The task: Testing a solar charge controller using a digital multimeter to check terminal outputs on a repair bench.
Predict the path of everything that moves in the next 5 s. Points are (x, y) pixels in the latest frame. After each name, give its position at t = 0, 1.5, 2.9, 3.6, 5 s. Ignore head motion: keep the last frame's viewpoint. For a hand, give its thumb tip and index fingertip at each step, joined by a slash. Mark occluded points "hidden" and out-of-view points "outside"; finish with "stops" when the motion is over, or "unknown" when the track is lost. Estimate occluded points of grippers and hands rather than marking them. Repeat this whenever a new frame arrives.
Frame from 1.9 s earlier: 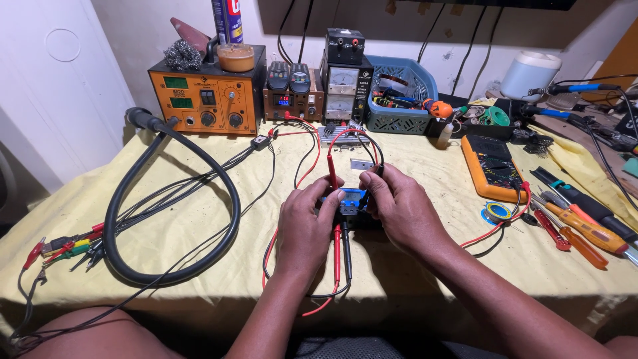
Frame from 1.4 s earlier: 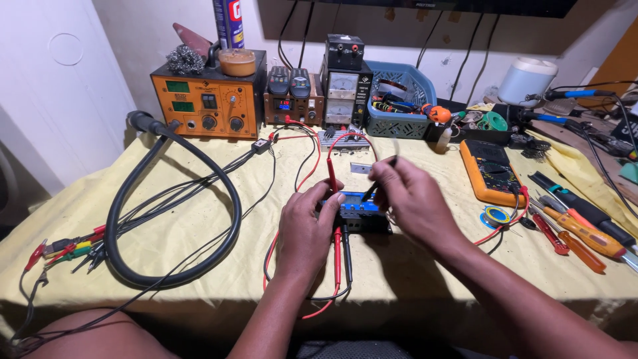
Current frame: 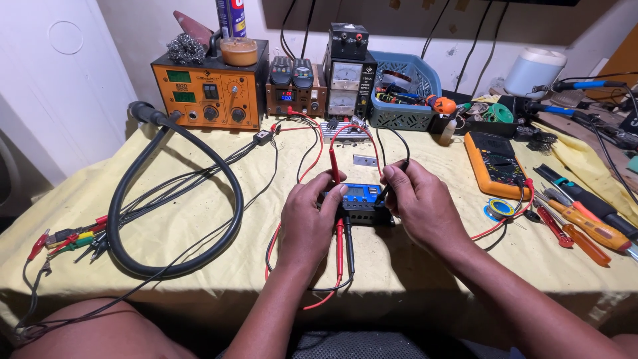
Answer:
red multimeter test probe: (335, 169) (339, 155) (345, 165) stops
left hand: (343, 185)/(343, 179) (349, 171)/(351, 164) (348, 185)/(350, 175) stops
right hand: (388, 166)/(380, 183) (383, 168)/(376, 184) (384, 169)/(377, 183) (377, 177)/(374, 182) (371, 176)/(370, 181)

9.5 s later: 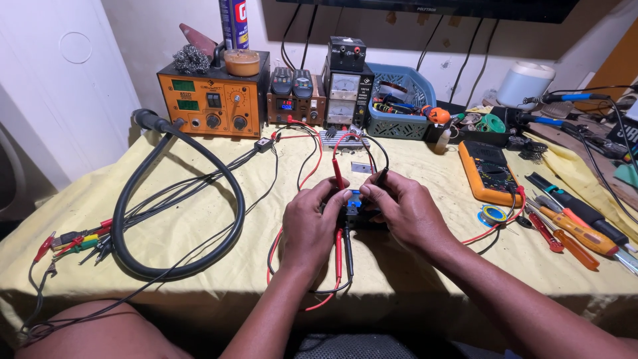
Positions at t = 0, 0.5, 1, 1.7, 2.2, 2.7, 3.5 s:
red multimeter test probe: (339, 177) (350, 179) stops
left hand: (348, 190)/(347, 182) (355, 194)/(355, 187) (358, 197)/(365, 190) (354, 200)/(360, 192) (325, 198)/(324, 181) (339, 204)/(326, 194) (339, 202)/(329, 193)

